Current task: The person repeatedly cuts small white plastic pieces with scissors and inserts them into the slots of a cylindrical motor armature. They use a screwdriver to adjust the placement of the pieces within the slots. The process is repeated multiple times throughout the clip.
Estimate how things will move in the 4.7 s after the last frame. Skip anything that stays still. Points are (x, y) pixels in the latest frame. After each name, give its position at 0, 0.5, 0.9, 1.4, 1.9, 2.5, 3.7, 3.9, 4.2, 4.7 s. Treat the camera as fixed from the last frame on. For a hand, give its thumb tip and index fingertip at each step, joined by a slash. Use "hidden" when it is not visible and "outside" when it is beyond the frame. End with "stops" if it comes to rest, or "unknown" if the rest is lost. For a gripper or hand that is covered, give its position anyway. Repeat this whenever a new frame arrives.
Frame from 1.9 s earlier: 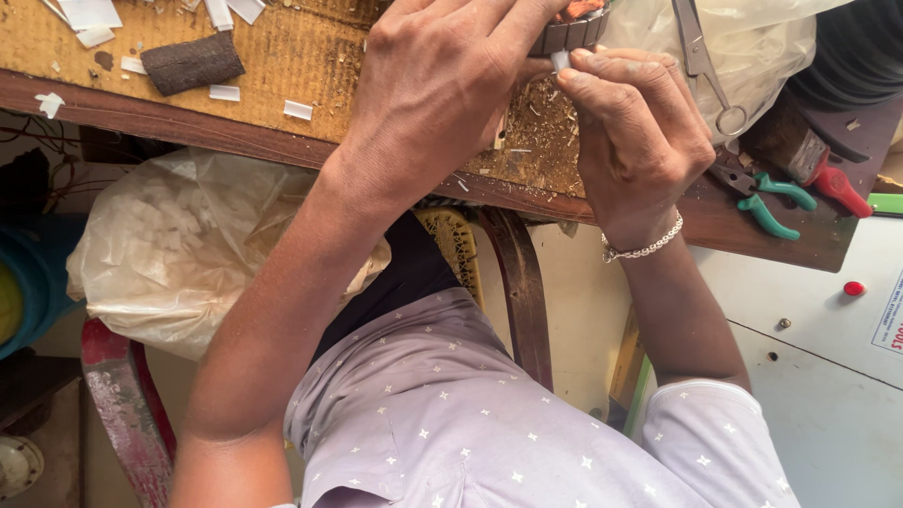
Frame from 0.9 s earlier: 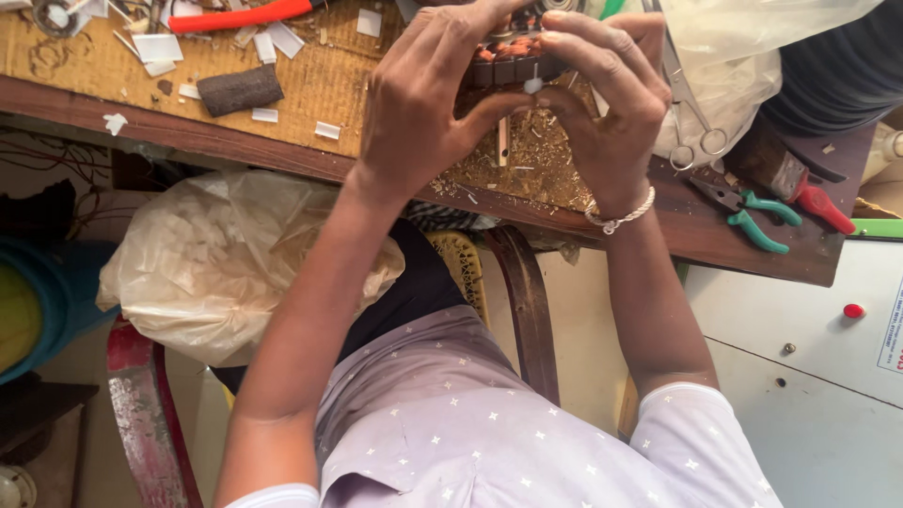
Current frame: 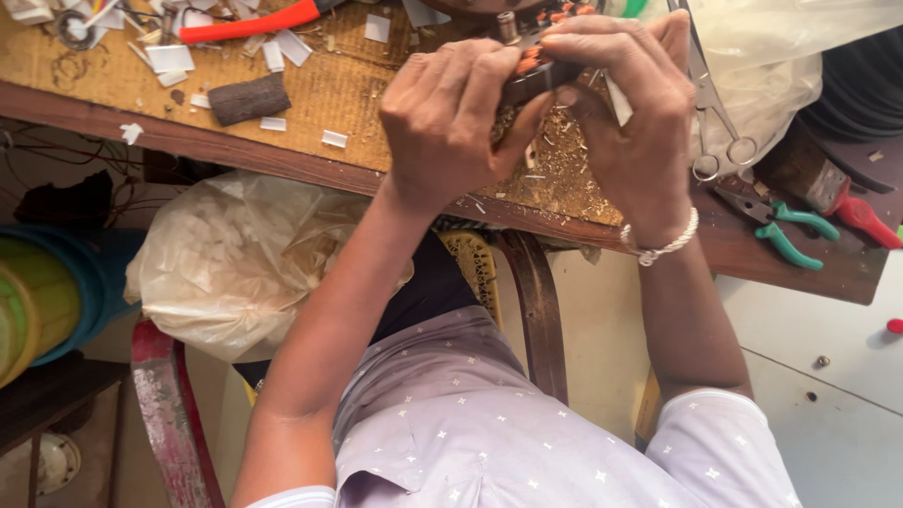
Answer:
motor armature with copper windings: (543, 56) (494, 88) stops
small white plastic piece: (334, 138) (334, 138) (334, 138) (371, 186) (392, 260) (457, 201) (469, 205) (465, 197) (469, 196) (484, 214)
metal scissors: (707, 96) (707, 96) (707, 96) (707, 96) (672, 110) (779, 159) (464, 266) (529, 263) (731, 96) (624, 105)
left hand: (550, 91)/(510, 52) (418, 129)/(397, 64) (267, 155)/(250, 138) (363, 196)/(361, 175) (406, 271)/(395, 256) (443, 205)/(453, 189) (461, 196)/(460, 187) (451, 191)/(455, 178) (458, 206)/(463, 191) (471, 222)/(466, 218)
right hand: (555, 81)/(558, 42) (646, 69)/(641, 64) (630, 155)/(626, 143) (653, 140)/(648, 134) (704, 167)/(725, 133) (720, 194)/(743, 166) (483, 342)/(481, 309) (539, 315)/(537, 278) (728, 149)/(781, 129) (564, 214)/(561, 180)

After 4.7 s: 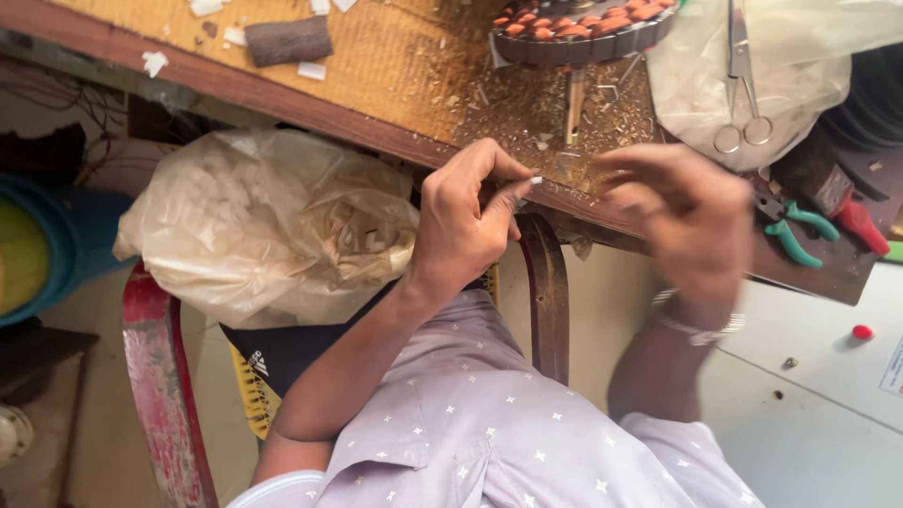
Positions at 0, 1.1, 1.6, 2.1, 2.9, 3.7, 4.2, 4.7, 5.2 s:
motor armature with copper windings: (581, 31) (581, 31) (581, 31) (581, 31) (622, 25) outside outside (654, 13) (653, 2)
small white plastic piece: (535, 181) (601, 206) (624, 205) (646, 173) (690, 70) (663, 24) (661, 27) (666, 43) (664, 22)
left hand: (520, 187)/(517, 182) (590, 213)/(605, 193) (598, 204)/(608, 197) (608, 170)/(617, 120) (604, 44)/outside (633, 32)/outside (636, 30)/outside (641, 58)/outside (638, 41)/outside
right hand: (613, 189)/(616, 154) (618, 206)/(683, 93) (626, 211)/(699, 120) (674, 182)/(663, 169) (697, 62)/(722, 69) (686, 41)/(692, 30) (685, 45)/(691, 27) (683, 60)/(688, 49) (666, 46)/(672, 27)

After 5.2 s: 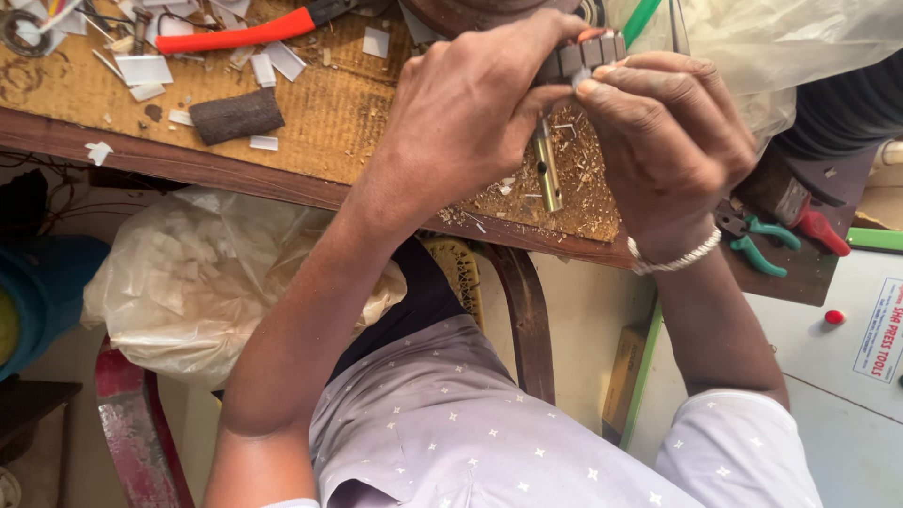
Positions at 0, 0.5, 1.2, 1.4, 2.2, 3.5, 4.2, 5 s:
motor armature with copper windings: (567, 59) (554, 74) (532, 164) (535, 166) (555, 145) (541, 143) (578, 156) (548, 159)
small white plastic piece: (581, 79) (572, 99) (551, 188) (547, 194) (561, 191) hidden hidden hidden
green-handled screwdriver: (638, 23) (638, 23) (638, 23) (638, 23) (638, 23) (638, 23) (638, 23) (628, 39)
left hand: (561, 91)/(578, 32) (526, 99)/(563, 39) (546, 204)/(555, 122) (549, 211)/(543, 138) (562, 192)/(545, 125) (566, 181)/(543, 134) (561, 192)/(595, 143) (545, 186)/(576, 129)
right hand: (590, 97)/(589, 86) (572, 95)/(578, 94) (551, 192)/(581, 138) (539, 207)/(576, 144) (555, 202)/(578, 139) (566, 187)/(587, 147) (585, 173)/(617, 126) (606, 64)/(637, 36)

